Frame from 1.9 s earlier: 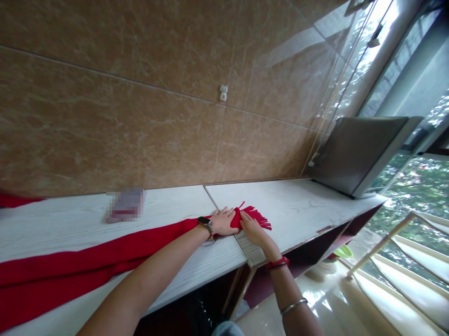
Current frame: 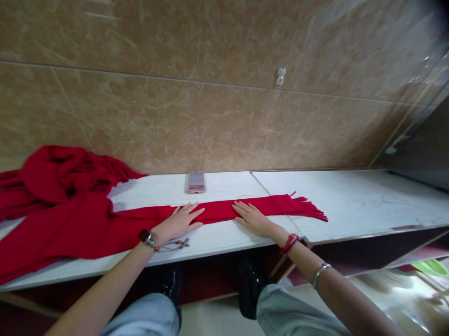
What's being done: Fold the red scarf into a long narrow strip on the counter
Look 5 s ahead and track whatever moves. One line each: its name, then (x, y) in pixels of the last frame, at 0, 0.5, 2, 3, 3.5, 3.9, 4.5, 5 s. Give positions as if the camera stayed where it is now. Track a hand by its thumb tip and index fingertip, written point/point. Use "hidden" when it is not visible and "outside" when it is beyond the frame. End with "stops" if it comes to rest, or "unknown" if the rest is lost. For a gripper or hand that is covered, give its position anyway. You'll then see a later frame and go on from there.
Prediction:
red fringed scarf: (193, 214) (191, 216) (186, 224) (191, 225) stops
left hand: (201, 224)/(204, 210) (154, 223)/(155, 205) (60, 245)/(80, 238) (182, 229)/(189, 217) (194, 239)/(200, 222) (195, 233)/(202, 225) (198, 229)/(204, 222) (233, 233)/(236, 221)
right hand: (235, 219)/(230, 207) (240, 219)/(233, 209) (218, 218)/(210, 213) (220, 227)/(207, 225) (220, 226)/(208, 224) (219, 230)/(207, 224) (246, 222)/(240, 211) (243, 214)/(238, 204)

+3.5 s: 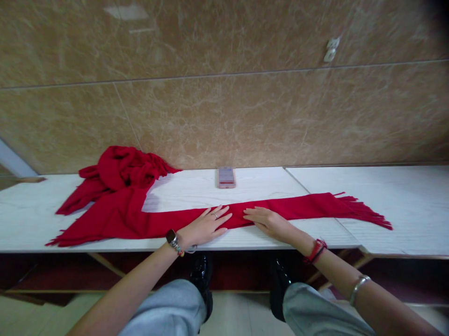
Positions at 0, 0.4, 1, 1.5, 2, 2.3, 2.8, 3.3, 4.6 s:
red fringed scarf: (226, 216) (227, 216) (227, 214) (224, 214) (225, 214) (225, 214) (227, 216) (227, 216) (217, 217)
left hand: (228, 231)/(233, 215) (229, 225)/(235, 218) (232, 221)/(236, 215) (268, 229)/(270, 217) (261, 226)/(259, 211) unknown
right hand: (254, 221)/(241, 217) (253, 225)/(240, 217) (281, 219)/(274, 207) (278, 211)/(271, 200) (293, 205)/(293, 195) (301, 210)/(296, 204) (258, 213)/(255, 201) (259, 214)/(256, 201) (216, 228)/(209, 220)

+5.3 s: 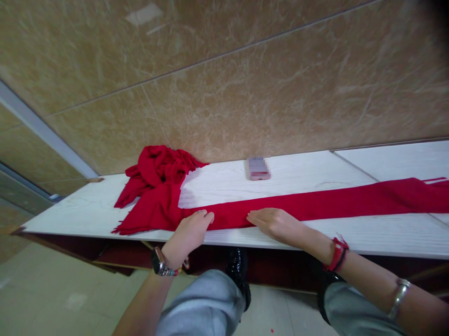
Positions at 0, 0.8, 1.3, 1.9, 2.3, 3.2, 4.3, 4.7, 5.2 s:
red fringed scarf: (256, 210) (258, 209) (257, 211) (258, 211) (258, 211) (260, 210) (266, 208) stops
left hand: (198, 223)/(211, 222) (190, 222)/(203, 221) (194, 221)/(204, 220) (189, 222)/(204, 211) (202, 221)/(211, 213) (236, 224)/(241, 209) (248, 208)/(245, 204) (292, 218)/(288, 202) (264, 219)/(265, 205)
right hand: (256, 223)/(244, 220) (262, 222)/(248, 219) (265, 224)/(249, 224) (266, 223)/(250, 224) (266, 224)/(248, 225) (266, 222)/(258, 206) (398, 192)/(388, 186) (313, 211)/(301, 196) (359, 206)/(349, 191)

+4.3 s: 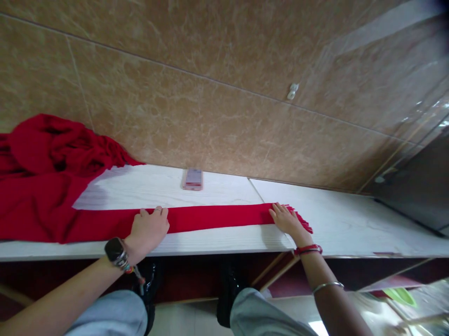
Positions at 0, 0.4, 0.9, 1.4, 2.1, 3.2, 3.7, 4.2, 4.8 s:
red fringed scarf: (189, 218) (190, 218) (192, 218) (186, 220) (180, 221) (185, 220) (189, 220) stops
left hand: (170, 217)/(170, 213) (206, 228)/(208, 214) (183, 229)/(188, 215) (160, 229)/(164, 215) (142, 227)/(142, 211) (178, 231)/(182, 215) unknown
right hand: (270, 212)/(268, 208) (223, 222)/(219, 210) (252, 220)/(249, 209) (173, 226)/(173, 211) (171, 229)/(170, 215) (191, 226)/(192, 212) (212, 225)/(210, 212) (225, 220)/(228, 206) (228, 223)/(223, 221)

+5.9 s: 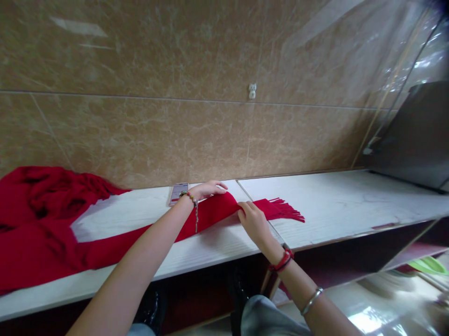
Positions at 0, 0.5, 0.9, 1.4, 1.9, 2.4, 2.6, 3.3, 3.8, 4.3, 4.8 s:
red fringed scarf: (161, 235) (172, 226) (176, 225) (176, 226) (173, 224) (175, 227) stops
left hand: (227, 194)/(229, 191) (263, 187)/(266, 187) (267, 194)/(268, 193) (260, 225)/(260, 198) (251, 197)/(263, 188) (263, 223)/(262, 206) (259, 219)/(262, 204) (261, 217)/(266, 204) (240, 216)/(256, 204) (235, 220)/(252, 207) (255, 222)/(260, 205)
right hand: (243, 209)/(236, 207) (280, 201)/(270, 193) (283, 209)/(272, 199) (280, 208)/(271, 200) (283, 208)/(274, 196) (281, 211)/(271, 201) (279, 207)/(270, 202) (285, 212)/(274, 203) (281, 210)/(270, 202) (284, 216)/(270, 202) (286, 214)/(272, 200)

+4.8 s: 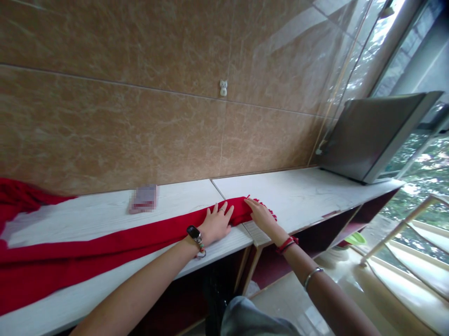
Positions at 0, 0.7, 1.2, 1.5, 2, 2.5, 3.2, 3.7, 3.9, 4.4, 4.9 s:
red fringed scarf: (132, 243) (133, 242) (134, 241) (133, 242) (133, 242) (131, 243) (132, 246) (131, 250) (131, 250) (131, 236) (128, 232)
left hand: (227, 224)/(232, 206) (226, 205)/(239, 197) (236, 222)/(241, 209) (231, 209)/(240, 203) (236, 222)/(245, 211) (234, 212)/(243, 206) (238, 223)/(249, 215) (247, 232)/(247, 219) (240, 227)/(241, 212) (193, 221)/(196, 210) (221, 222)/(225, 208)
right hand: (256, 212)/(243, 200) (256, 206)/(244, 193) (259, 210)/(243, 199) (258, 208)/(243, 198) (258, 211)/(247, 198) (259, 211)/(244, 199) (264, 211)/(248, 201) (263, 215)/(247, 204) (248, 210)/(240, 203) (236, 214)/(232, 212) unknown

